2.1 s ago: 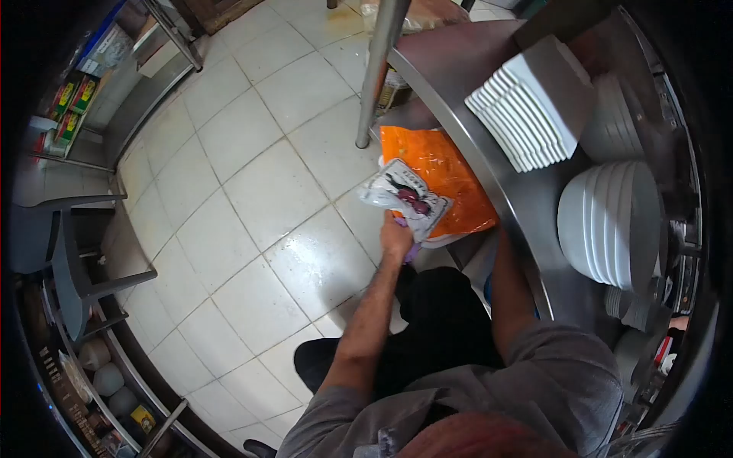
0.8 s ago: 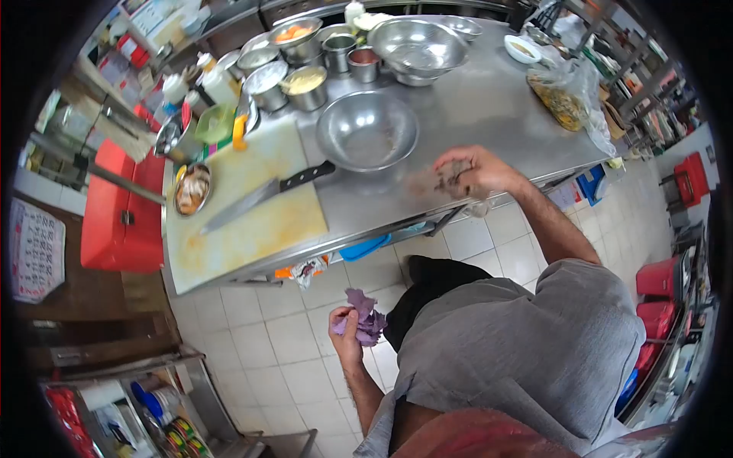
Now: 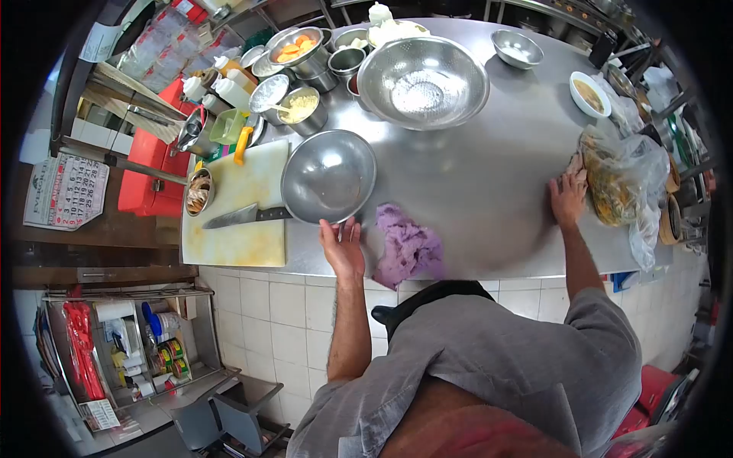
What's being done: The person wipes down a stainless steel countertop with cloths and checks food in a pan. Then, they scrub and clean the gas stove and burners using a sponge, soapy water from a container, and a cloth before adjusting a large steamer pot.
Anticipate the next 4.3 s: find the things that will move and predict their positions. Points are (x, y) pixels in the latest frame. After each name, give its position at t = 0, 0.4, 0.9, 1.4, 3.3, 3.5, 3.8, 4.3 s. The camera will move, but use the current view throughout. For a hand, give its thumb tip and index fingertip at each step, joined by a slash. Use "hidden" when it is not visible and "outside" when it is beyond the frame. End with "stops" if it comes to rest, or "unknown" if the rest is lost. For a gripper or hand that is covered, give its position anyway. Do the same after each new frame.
purple cloth: (405, 247) (405, 243) (485, 189) (407, 230) (239, 231) stops
brown rag: (574, 174) (424, 181) (498, 150) (450, 189) (254, 221) stops
steel mixing bowl: (329, 176) (331, 151) hidden hidden hidden hidden hidden hidden
large perforated steel colander: (423, 84) (423, 83) (357, 127) (309, 151) stops
left hand: (325, 225)/(332, 221) (382, 113)/(380, 125) (333, 179)/(320, 174) (287, 260)/(292, 256) (237, 290)/(238, 291) (280, 314)/(277, 314) (288, 338)/(292, 343) (304, 348)/(312, 351)
right hand: (552, 181)/(565, 173) (415, 254)/(410, 217) (494, 198)/(498, 173) (406, 240)/(410, 216) unknown

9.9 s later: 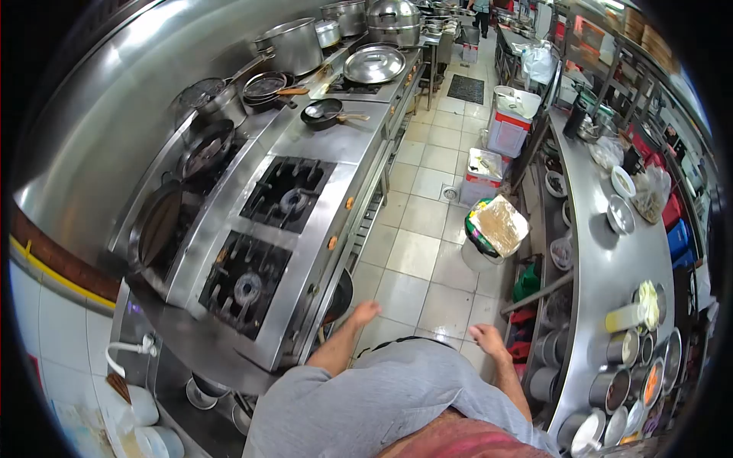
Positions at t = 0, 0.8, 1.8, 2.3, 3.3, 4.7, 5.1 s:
large round steel lid: (373, 64) (373, 64) (373, 64) (374, 64) (407, 89) (284, 184) (278, 184)
frying pan with orange food: hidden (391, 33) (385, 32) (391, 28) (397, 34) (291, 151) (295, 165)
left hand: (381, 309)/(378, 306) (359, 111)/(345, 127) (372, 66)/(364, 72) (372, 55)/(372, 56) (407, 76)/(402, 80) (271, 171)/(265, 179) (266, 172)/(262, 178)
right hand: (471, 329)/(472, 332) (460, 121)/(461, 128) (412, 50)/(407, 46) (410, 52)/(409, 52) (428, 54)/(425, 55) (347, 151)/(347, 151) (340, 162)/(341, 163)

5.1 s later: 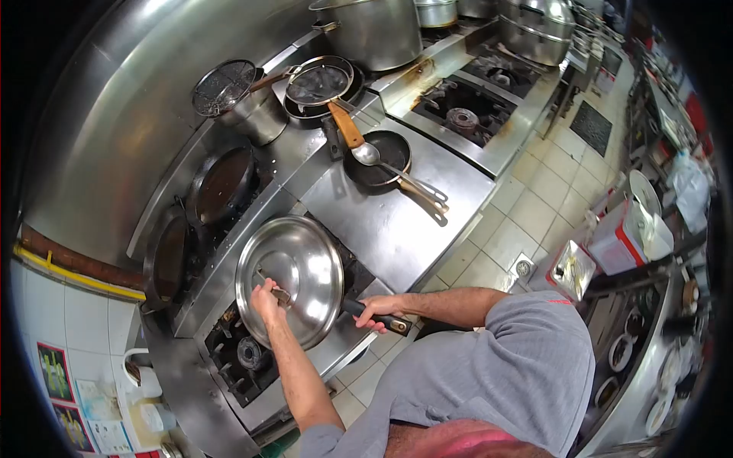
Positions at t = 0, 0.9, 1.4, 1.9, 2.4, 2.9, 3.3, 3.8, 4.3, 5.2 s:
white plastic container: hidden (157, 415) (157, 415) (157, 415) (157, 415) (159, 422) (178, 440) outside outside (494, 201)
green scouring pad: hidden hidden (149, 420) (149, 420) (149, 420) (153, 425) (167, 443) outside outside (508, 212)
left hand: (269, 279)/(265, 280) (272, 434)/(258, 432) outside outside (166, 444)/(154, 440) (161, 431)/(159, 433) (177, 453)/(176, 454) outside outside (517, 244)/(510, 244)
right hand: (359, 325)/(364, 319) (322, 302)/(317, 286) (176, 449)/(169, 444) (153, 408)/(152, 405) (175, 406)/(174, 400) (176, 389)/(180, 386) (186, 430)/(192, 437) outside outside (528, 223)/(500, 221)

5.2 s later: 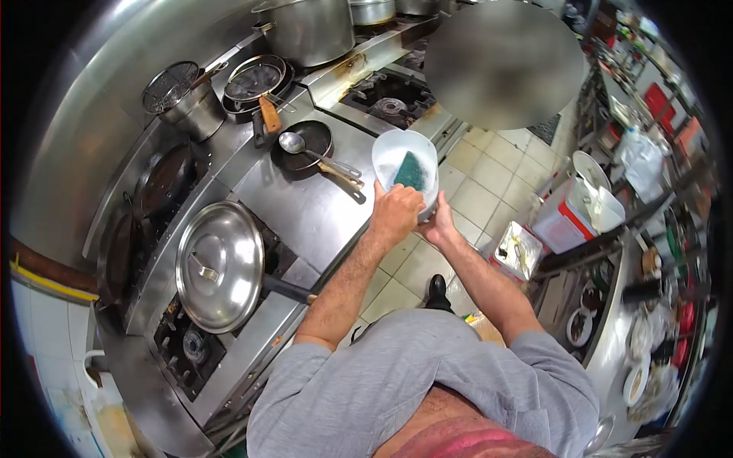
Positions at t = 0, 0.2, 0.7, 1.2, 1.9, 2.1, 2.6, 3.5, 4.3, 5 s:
small black frying pan: (302, 149) (302, 149) (301, 149) (287, 176) stops
long steel serving spoon: (313, 153) (313, 153) (313, 148) (297, 175) (287, 175) stops
white plastic container: (405, 172) (390, 148) (375, 138) (375, 138) (373, 140) (372, 138) (359, 130) (362, 140) stops
green scouring pad: (409, 173) (400, 143) (380, 141) (382, 148) (370, 82) (378, 112) (370, 120) (415, 97) (478, 69) (397, 67)
left hand: (423, 205)/(416, 206) (418, 169)/(413, 171) (337, 165)/(346, 165) (322, 199)/(329, 207) (363, 157)/(347, 146) (367, 158)/(350, 147) (339, 143)/(330, 133) (376, 77)/(364, 70) (428, 116)/(422, 109) (416, 133)/(407, 128)
right hand: (444, 191)/(417, 193) (423, 160)/(403, 166) (395, 140)/(368, 141) (376, 152)/(365, 148) (374, 80)/(371, 71) (387, 121)/(379, 107) (370, 128)/(364, 123) (422, 79)/(407, 86) (478, 78)/(476, 70) (399, 68)/(396, 66)

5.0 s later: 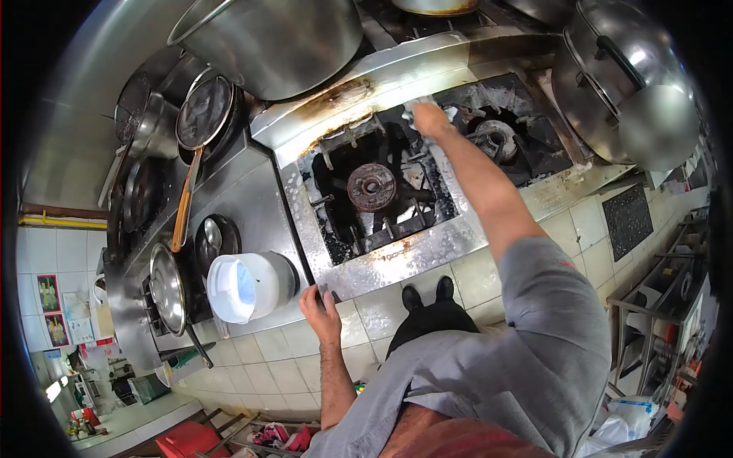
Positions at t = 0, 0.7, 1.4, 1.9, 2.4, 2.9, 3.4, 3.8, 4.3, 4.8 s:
green scouring pad: (421, 114) (290, 191) (597, 177) (598, 176) (594, 174) (644, 149) (588, 186) (614, 172) (584, 188) (615, 184)
large domed steel steamer pot: (624, 80) (624, 80) (624, 80) (638, 92) (626, 84) (617, 75) (625, 87) stops
left hand: (328, 293)/(316, 285) (314, 321)/(302, 314) (457, 231)/(445, 216) (649, 104)/(638, 106) (600, 79)/(603, 84) (581, 56)/(581, 56) (595, 76)/(594, 83) (519, 247)/(512, 249) (560, 217)/(548, 212) (570, 196)/(564, 193)
right hand: (421, 121)/(421, 113) (284, 218)/(285, 213) (576, 182)/(584, 174) (586, 188)/(590, 177) (586, 189)/(593, 177) (637, 152)/(640, 144) (590, 204)/(591, 186) (607, 182)/(611, 174) (584, 200)/(587, 190) (617, 185)/(621, 178)

